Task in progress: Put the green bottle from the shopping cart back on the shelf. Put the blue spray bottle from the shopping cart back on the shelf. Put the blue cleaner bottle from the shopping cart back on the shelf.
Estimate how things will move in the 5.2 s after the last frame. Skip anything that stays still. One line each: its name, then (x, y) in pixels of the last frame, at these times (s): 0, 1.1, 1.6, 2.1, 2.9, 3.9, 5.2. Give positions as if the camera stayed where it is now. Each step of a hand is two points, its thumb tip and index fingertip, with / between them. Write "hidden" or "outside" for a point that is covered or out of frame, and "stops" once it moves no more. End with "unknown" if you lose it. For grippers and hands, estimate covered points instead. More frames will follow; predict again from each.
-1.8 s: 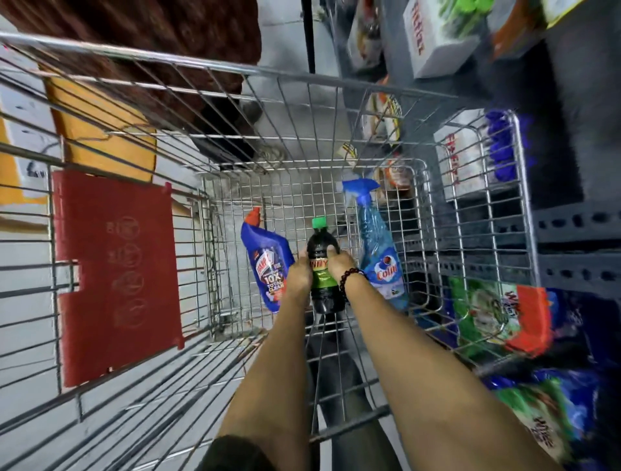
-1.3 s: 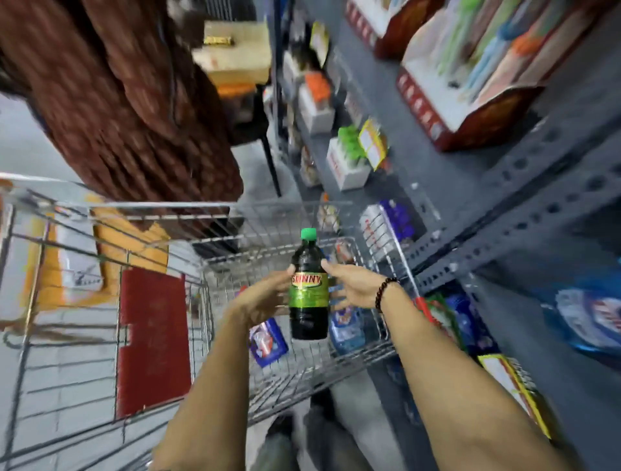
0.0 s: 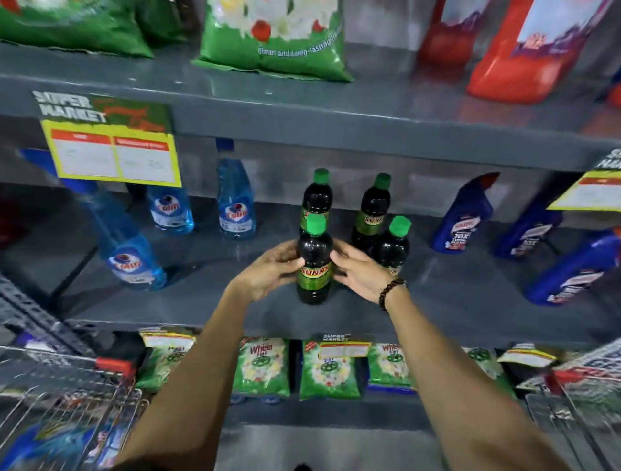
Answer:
blue Colin spray bottle: (73, 451) (73, 451) (71, 452) (93, 448) outside (195, 253) hidden
left hand: (304, 264)/(311, 242) (9, 433)/(18, 427) outside (68, 469)/(79, 464) outside (184, 260)/(183, 238) outside
right hand: (329, 256)/(321, 240) (45, 395)/(51, 384) (39, 444)/(60, 449) (82, 445)/(94, 450) outside (202, 260)/(208, 235) outside

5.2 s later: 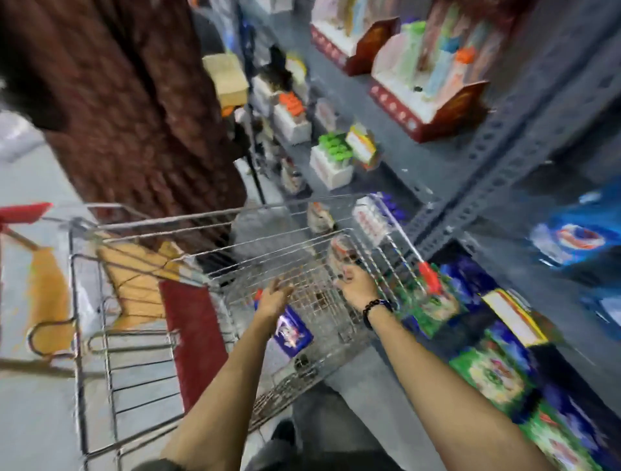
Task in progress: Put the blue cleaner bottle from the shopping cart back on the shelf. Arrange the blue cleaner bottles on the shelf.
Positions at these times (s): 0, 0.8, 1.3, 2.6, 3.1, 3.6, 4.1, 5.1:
blue Harpic cleaner bottle: (287, 327) (284, 326) (309, 291) hidden outside outside outside outside
left hand: (293, 287)/(284, 280) (268, 324)/(275, 322) (293, 290)/(297, 287) unknown
right hand: (336, 281)/(342, 267) (285, 311)/(291, 316) (318, 283)/(321, 286) unknown

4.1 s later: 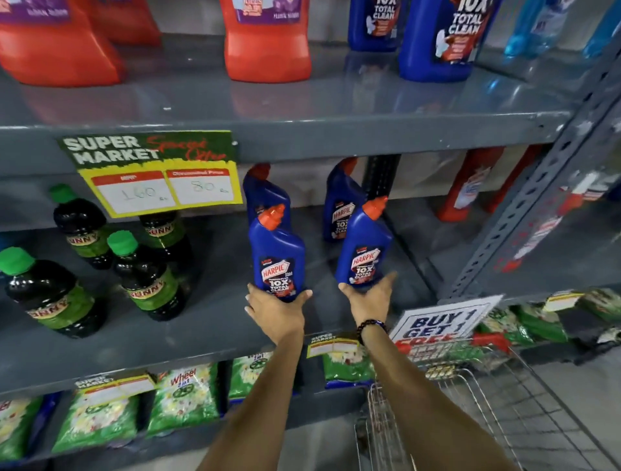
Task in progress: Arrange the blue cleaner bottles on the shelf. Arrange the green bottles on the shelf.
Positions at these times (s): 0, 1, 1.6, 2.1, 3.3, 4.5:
blue Harpic cleaner bottle: (277, 257) (275, 254) (275, 255) (276, 256) (303, 266) (303, 266)
blue Harpic cleaner bottle: (364, 248) (367, 246) (368, 246) (367, 248) (322, 255) (322, 255)
left hand: (312, 289)/(253, 284) (308, 283)/(255, 287) (308, 283)/(254, 287) (312, 288)/(249, 288) (91, 327)/(62, 318) (87, 321)/(61, 313)
right hand: (339, 285)/(392, 273) (332, 278)/(380, 266) (333, 280)/(376, 267) (332, 282)/(391, 267) (144, 319)/(185, 289) (144, 317)/(181, 291)

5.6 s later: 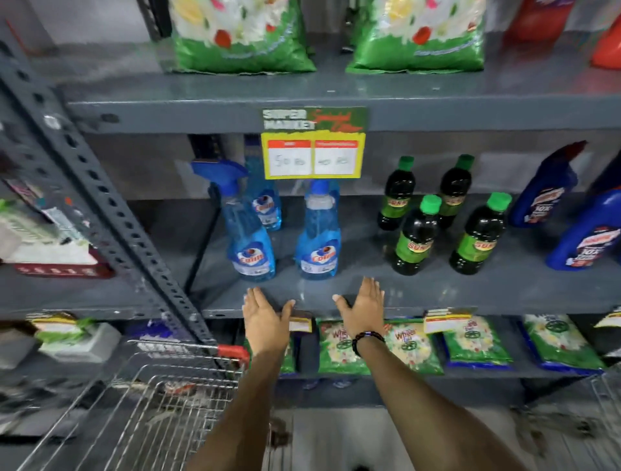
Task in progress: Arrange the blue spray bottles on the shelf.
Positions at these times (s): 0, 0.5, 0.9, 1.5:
left hand: (291, 301)/(253, 288) (282, 273)/(231, 269) (280, 271)/(235, 267) (281, 268)/(233, 266)
right hand: (337, 293)/(369, 275) (289, 262)/(346, 260) (300, 260)/(344, 258) (298, 261)/(343, 259)

